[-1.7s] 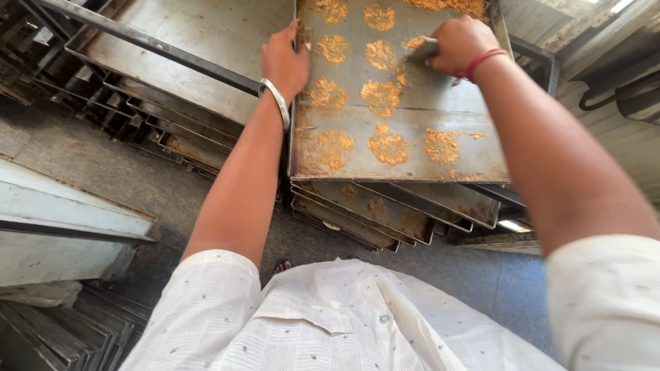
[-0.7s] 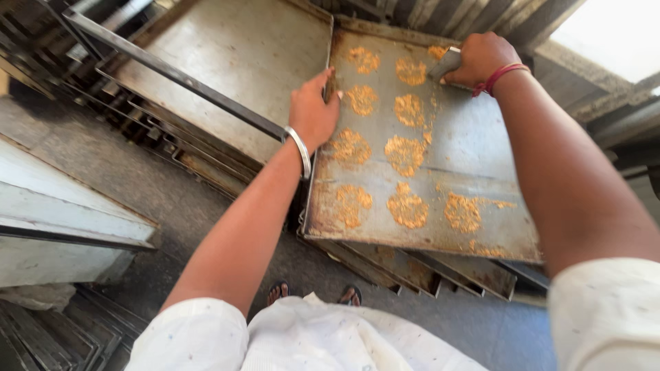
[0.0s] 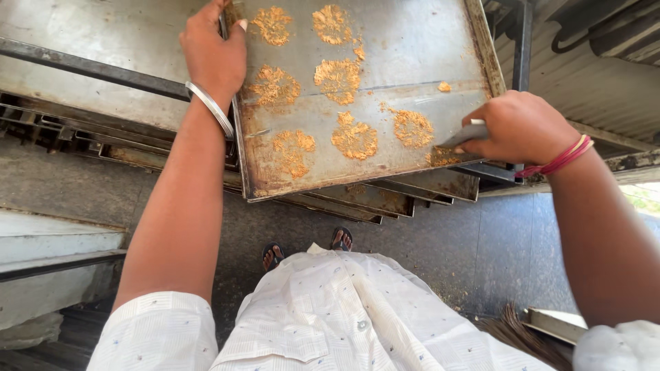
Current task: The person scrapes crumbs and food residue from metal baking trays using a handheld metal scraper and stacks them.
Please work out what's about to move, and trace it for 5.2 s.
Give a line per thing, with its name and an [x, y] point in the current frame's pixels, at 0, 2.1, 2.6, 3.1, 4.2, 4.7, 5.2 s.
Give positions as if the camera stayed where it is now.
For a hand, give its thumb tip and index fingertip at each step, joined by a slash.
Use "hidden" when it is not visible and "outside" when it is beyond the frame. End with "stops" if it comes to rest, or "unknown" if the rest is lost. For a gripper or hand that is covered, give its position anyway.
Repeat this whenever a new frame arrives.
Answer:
metal hand scraper: [461, 138] [436, 130] [450, 113] [396, 102] [378, 80] [390, 152] [398, 152]
left hand: [242, 22]/outside [232, 17]/[223, 25] [230, 15]/[221, 25] [228, 17]/[221, 21] [230, 17]/[222, 15] unknown
right hand: [462, 151]/[464, 131] [431, 142]/[435, 123] [449, 133]/[463, 116] [403, 108]/[399, 92] [390, 92]/[387, 72] [399, 155]/[392, 145] [399, 154]/[400, 139]

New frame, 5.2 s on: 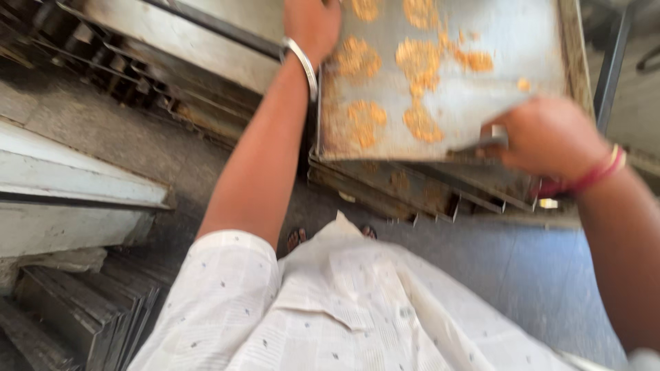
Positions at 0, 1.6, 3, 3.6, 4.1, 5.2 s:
metal hand scraper: [476, 145] [404, 100] [408, 77] [419, 29] [399, 9] [383, 15]
metal baking tray with orange crumbs: [449, 49] [446, 44] [444, 43] [443, 45] [442, 44] [437, 40]
left hand: outside [332, 0]/[325, 13] outside outside outside outside
right hand: [478, 146]/[481, 132] [409, 105]/[410, 93] [420, 83]/[424, 74] [430, 38]/[445, 32] [405, 24]/[413, 12] [395, 32]/[400, 19]

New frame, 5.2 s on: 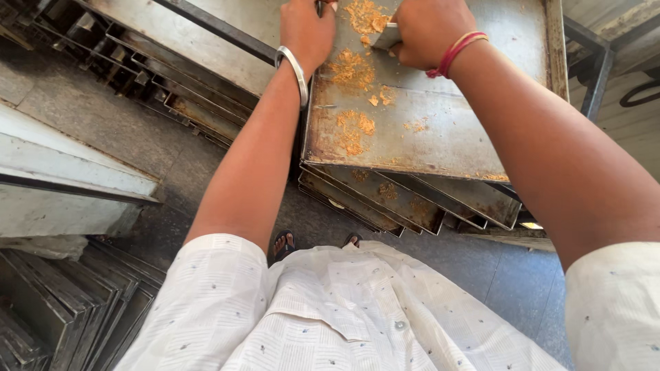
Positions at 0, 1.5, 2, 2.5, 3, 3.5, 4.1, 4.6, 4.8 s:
metal hand scraper: [387, 37] outside [454, 56] outside [433, 34] outside [438, 147] [366, 135] [406, 164]
metal baking tray with orange crumbs: [438, 64] [436, 63] [441, 65] [434, 58] [437, 60] [435, 45] [438, 66] [442, 75] [443, 74]
right hand: [398, 55]/[404, 42] [406, 6]/outside [453, 69]/[456, 58] outside [433, 47]/[436, 27] outside [436, 159]/[435, 135] [384, 146]/[383, 133] [406, 171]/[401, 153]

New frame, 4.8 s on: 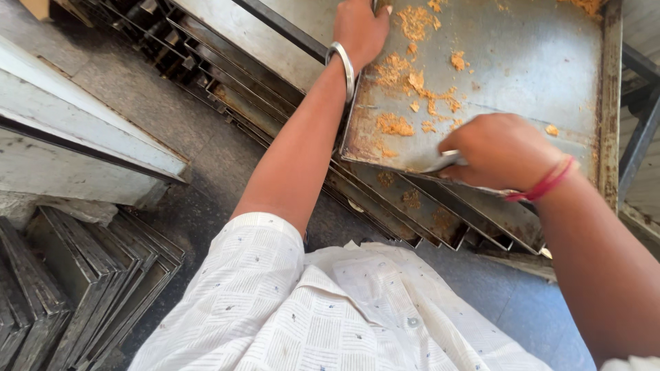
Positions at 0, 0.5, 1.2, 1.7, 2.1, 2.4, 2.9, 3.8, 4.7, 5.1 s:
metal hand scraper: [441, 162] [409, 147] [406, 142] [427, 149] [399, 148] [366, 97] [377, 105] [390, 64] [380, 57] [400, 44]
left hand: [386, 7]/outside [376, 2]/[374, 5] [376, 3]/[376, 3] [378, 3]/[374, 5] [378, 2]/[377, 3] outside/[372, 4] [377, 0]/outside [374, 1]/outside outside outside
right hand: [441, 169]/[437, 150] [418, 157]/[413, 144] [423, 142]/[422, 137] [437, 154]/[428, 137] [422, 142]/[404, 129] [389, 107]/[395, 96] [402, 112]/[400, 107] [412, 74]/[412, 68] [402, 70]/[405, 64] [415, 56]/[417, 46]

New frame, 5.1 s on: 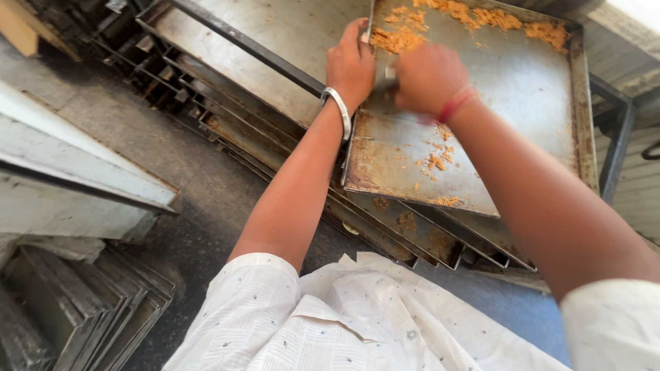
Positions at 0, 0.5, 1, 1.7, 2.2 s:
metal hand scraper: [387, 82] [389, 7] [413, 26] outside [536, 81]
metal baking tray with orange crumbs: [472, 108] [466, 96] [471, 102] [466, 88] [493, 113]
left hand: [363, 40]/[365, 19] [367, 41]/[367, 7] [372, 42]/[369, 15] [372, 38]/[372, 9] [380, 31]/[376, 19]
right hand: [401, 93]/[403, 84] [398, 20]/[414, 5] [412, 47]/[433, 34] [410, 8]/outside [505, 90]/[537, 70]

